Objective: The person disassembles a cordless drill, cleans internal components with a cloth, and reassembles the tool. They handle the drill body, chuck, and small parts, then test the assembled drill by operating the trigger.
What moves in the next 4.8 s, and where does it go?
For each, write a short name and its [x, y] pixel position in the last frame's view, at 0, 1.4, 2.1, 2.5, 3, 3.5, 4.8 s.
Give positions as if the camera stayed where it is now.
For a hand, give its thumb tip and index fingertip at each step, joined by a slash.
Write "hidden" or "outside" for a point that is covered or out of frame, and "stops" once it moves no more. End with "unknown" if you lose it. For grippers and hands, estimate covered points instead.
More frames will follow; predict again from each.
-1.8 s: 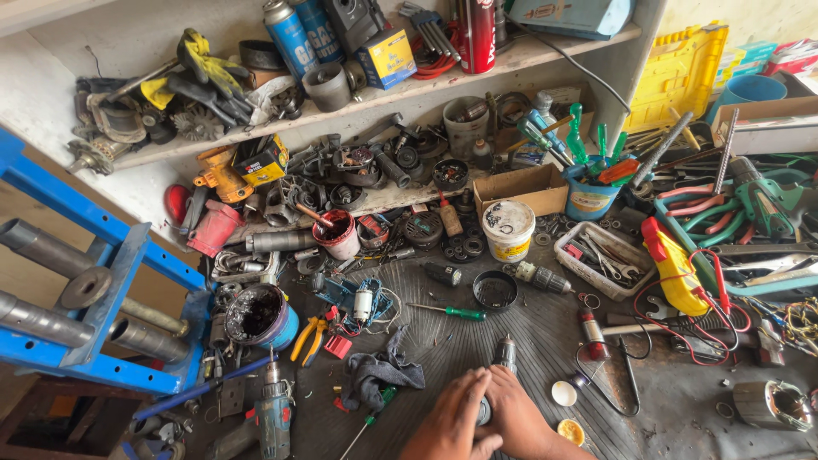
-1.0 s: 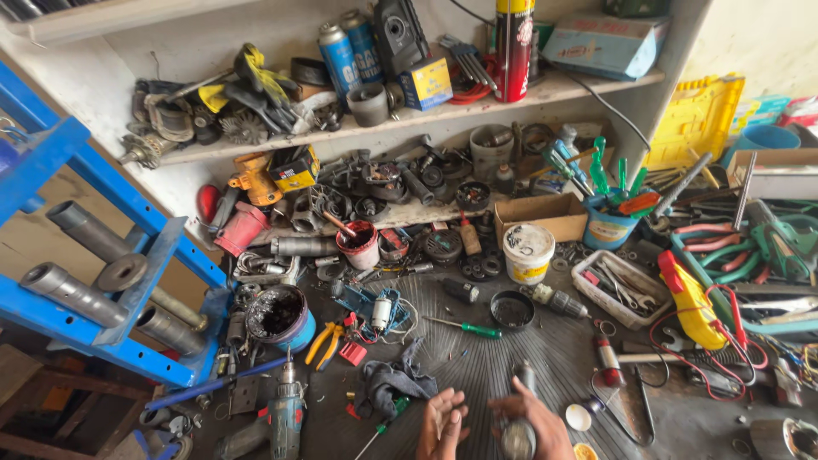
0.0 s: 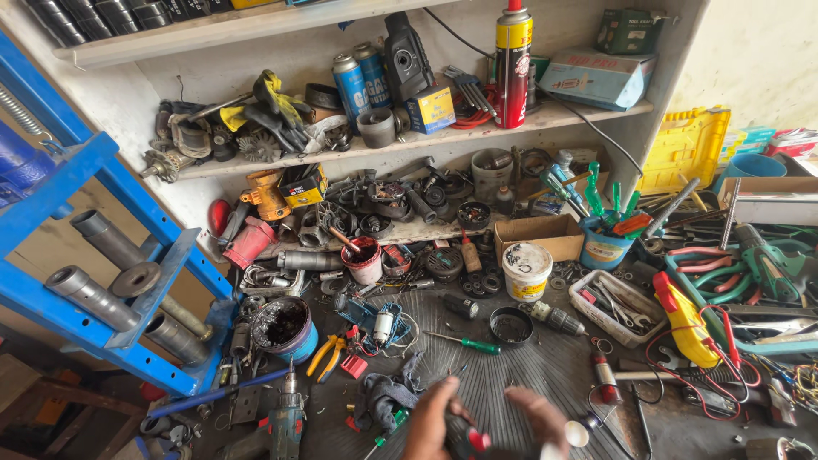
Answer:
teal cordless drill with black chuck: [465, 437] [498, 447] outside outside outside outside outside
left hand: [456, 367]/[458, 384] [456, 365]/[460, 359] [456, 401]/[457, 397] [441, 426]/[443, 422] outside outside [397, 438]/[448, 398]
right hand: [489, 438]/[509, 379] [464, 450]/[468, 409] outside/[472, 434] outside/[487, 441] outside outside outside

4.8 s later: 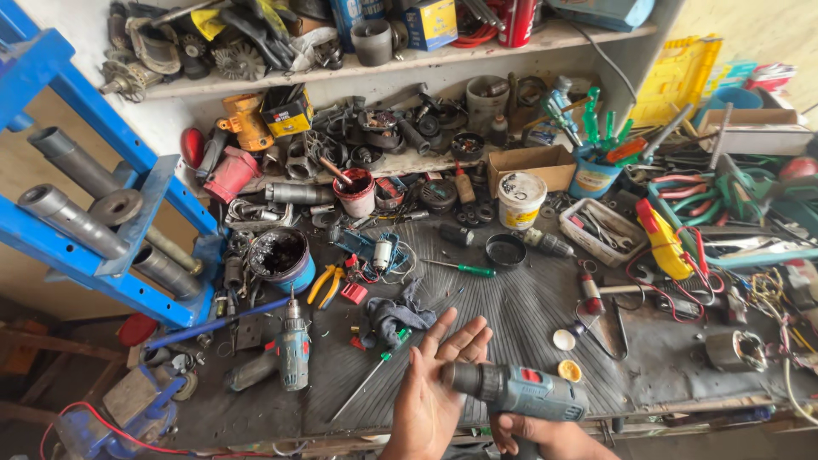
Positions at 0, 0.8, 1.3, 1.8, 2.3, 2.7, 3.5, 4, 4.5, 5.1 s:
teal cordless drill with black chuck: [527, 391] [447, 348] [442, 342] [448, 341] stops
teal cordless drill with silver chuck and bit: [293, 349] [292, 343] [303, 347] [362, 405] [384, 416] [380, 422] [414, 409] [414, 424] [433, 419] [445, 421]
black drill battery pack: [243, 377] hidden hidden hidden hidden hidden hidden hidden outside outside
left hand: [409, 350]/[454, 315] [328, 373]/[280, 322] [326, 369]/[288, 318] [339, 357]/[376, 341] [357, 365]/[398, 365] [354, 346]/[382, 354] [366, 339]/[372, 334] [354, 344]/[370, 338] [350, 353]/[383, 341] [361, 364]/[393, 346]
right hand: [499, 424]/[495, 421] [481, 365]/[448, 313] [432, 394]/[430, 349] [408, 407]/[402, 349] [408, 422]/[415, 376] [406, 433]/[418, 398] [398, 426]/[404, 392] [390, 440]/[395, 409] [414, 444]/[419, 411] [423, 442]/[426, 431]

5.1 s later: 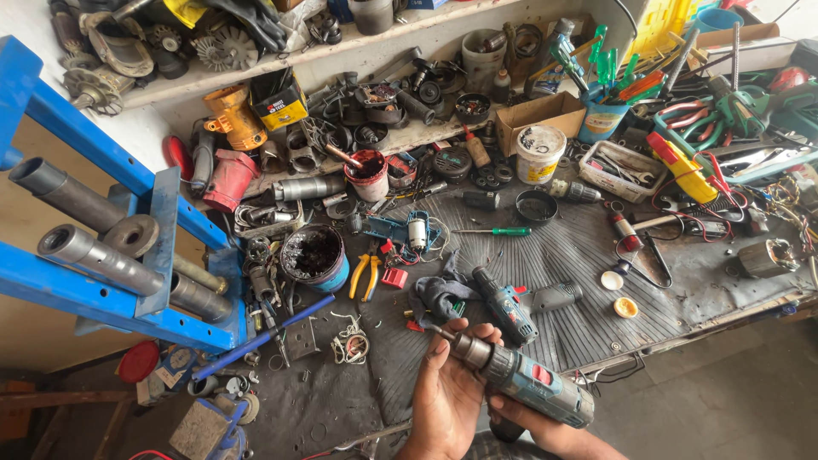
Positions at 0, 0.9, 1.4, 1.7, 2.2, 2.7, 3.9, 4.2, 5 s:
teal cordless drill with silver chuck and bit: [532, 381] [539, 377] [554, 358] [572, 335] [609, 310] [606, 283] [606, 305] [598, 298] [644, 255]
black drill battery pack: [506, 425] [512, 426] [524, 408] [536, 383] hidden hidden hidden hidden [600, 333]
left hand: [440, 344]/[463, 321] [459, 344]/[469, 320] [480, 326]/[487, 302] [510, 302]/[517, 285] [583, 303]/[561, 266] [633, 285]/[599, 236] [663, 298]/[643, 297] [645, 304]/[633, 291] [485, 266]/[478, 259]
right hand: [499, 404]/[496, 394] [506, 401]/[502, 395] [518, 383]/[514, 380] [535, 363]/[525, 355] [592, 347]/[563, 339] [599, 325]/[553, 314] [579, 302]/[561, 303] [613, 325]/[580, 328] [631, 279]/[626, 289]

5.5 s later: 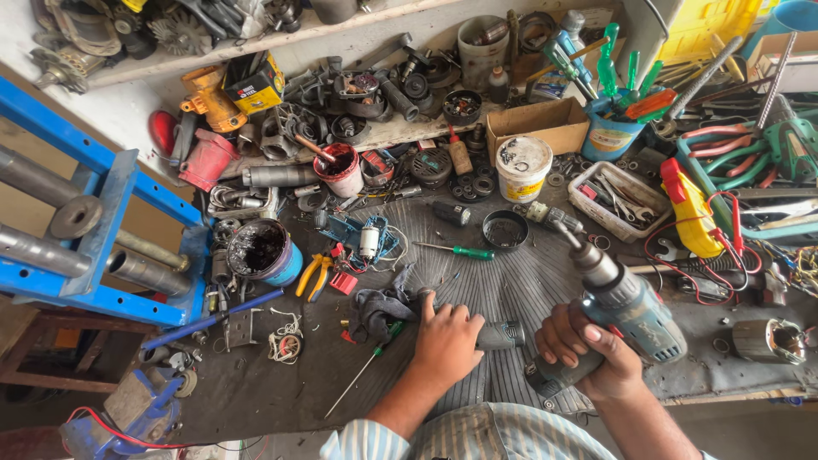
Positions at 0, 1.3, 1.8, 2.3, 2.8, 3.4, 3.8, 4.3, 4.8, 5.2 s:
teal cordless drill with black chuck: [450, 337] [464, 363] [464, 363] [436, 404] [435, 392] [451, 382] [438, 386] [432, 391] [440, 390] [413, 385]
teal cordless drill with silver chuck and bit: [631, 310] [586, 290] [481, 299] [480, 316] stops
black drill battery pack: [546, 377] [474, 389] [357, 358] [372, 360] [372, 360] [372, 360] [395, 382] [411, 377] [431, 384] [442, 378]
black drill battery pack: [510, 335] [408, 377] [408, 377] [405, 393] [403, 409] [332, 360] [316, 349] stops
left hand: [485, 358]/[482, 320] [481, 403]/[461, 395] [378, 368]/[366, 345] [444, 394]/[437, 402] [412, 401]/[396, 409] [357, 359]/[372, 339] [402, 400]/[391, 364] [427, 393]/[418, 361] [438, 377]/[447, 345] [407, 420]/[422, 387]
right hand: [593, 332]/[590, 342] [555, 310]/[541, 301] [507, 284]/[472, 299] [447, 407]/[429, 372] [444, 408]/[441, 378] [432, 392]/[453, 368] [435, 400]/[440, 363] [428, 405]/[432, 362] [428, 408]/[433, 362] [413, 404]/[422, 357]

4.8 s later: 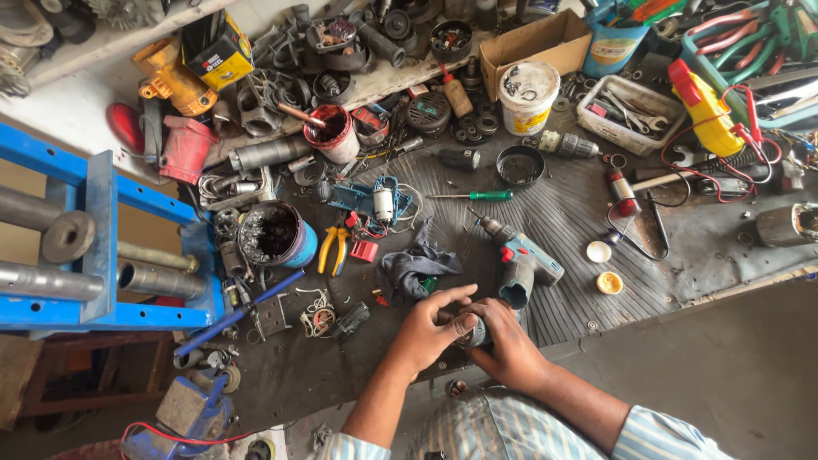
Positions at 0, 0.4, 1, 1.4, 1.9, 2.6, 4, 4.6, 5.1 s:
teal cordless drill with black chuck: [483, 332] [463, 332] [424, 319] [514, 339] [539, 328] [527, 312] [516, 294] stops
black drill battery pack: [469, 328] [483, 321] [468, 369] [501, 372] [549, 375] [538, 363] stops
left hand: [478, 320]/[477, 289] [454, 366]/[457, 333] [473, 339]/[476, 318] [544, 356]/[540, 345] [560, 337]/[556, 323] [549, 329]/[544, 320] [537, 311]/[534, 308] stops
right hand: [469, 351]/[467, 308] [460, 350]/[460, 305] [528, 347]/[527, 328] [596, 320]/[555, 279] [618, 258]/[599, 283] [588, 248]/[583, 272] [575, 228]/[566, 252] [571, 223]/[561, 253] [570, 221]/[566, 254]

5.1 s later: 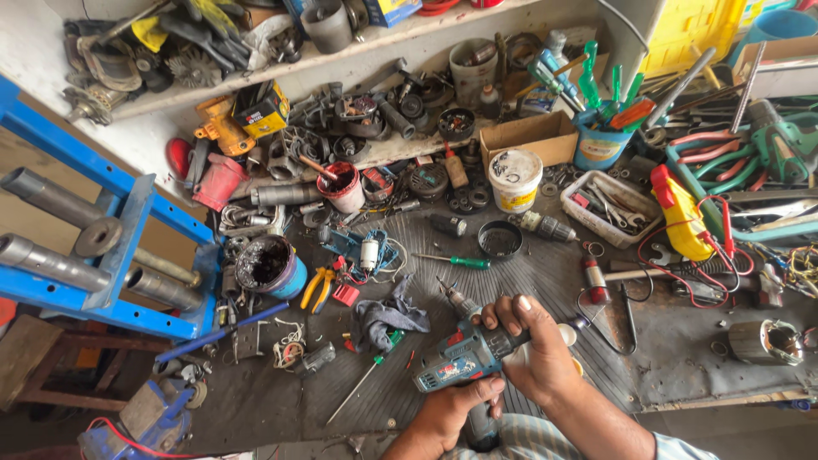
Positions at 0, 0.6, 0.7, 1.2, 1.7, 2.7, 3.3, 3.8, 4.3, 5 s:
teal cordless drill with black chuck: [465, 359] [459, 356] [459, 356] [467, 356] [455, 381] [416, 310] [451, 384] [421, 396] [406, 400] [384, 416]
left hand: [497, 383]/[495, 380] [494, 381]/[494, 375] [493, 382]/[493, 375] [494, 391]/[492, 375] [488, 376]/[467, 365] [466, 338]/[423, 291] [389, 355]/[423, 306] [369, 354]/[411, 332] [364, 348]/[415, 331] [363, 356]/[401, 377]
right hand: [525, 300]/[522, 332] [520, 300]/[516, 329] [519, 300]/[515, 330] [571, 319]/[518, 288] [499, 423]/[491, 336] [459, 383]/[460, 306] [441, 399]/[449, 379] [410, 413]/[423, 400] [414, 435]/[417, 401] outside/[407, 392]

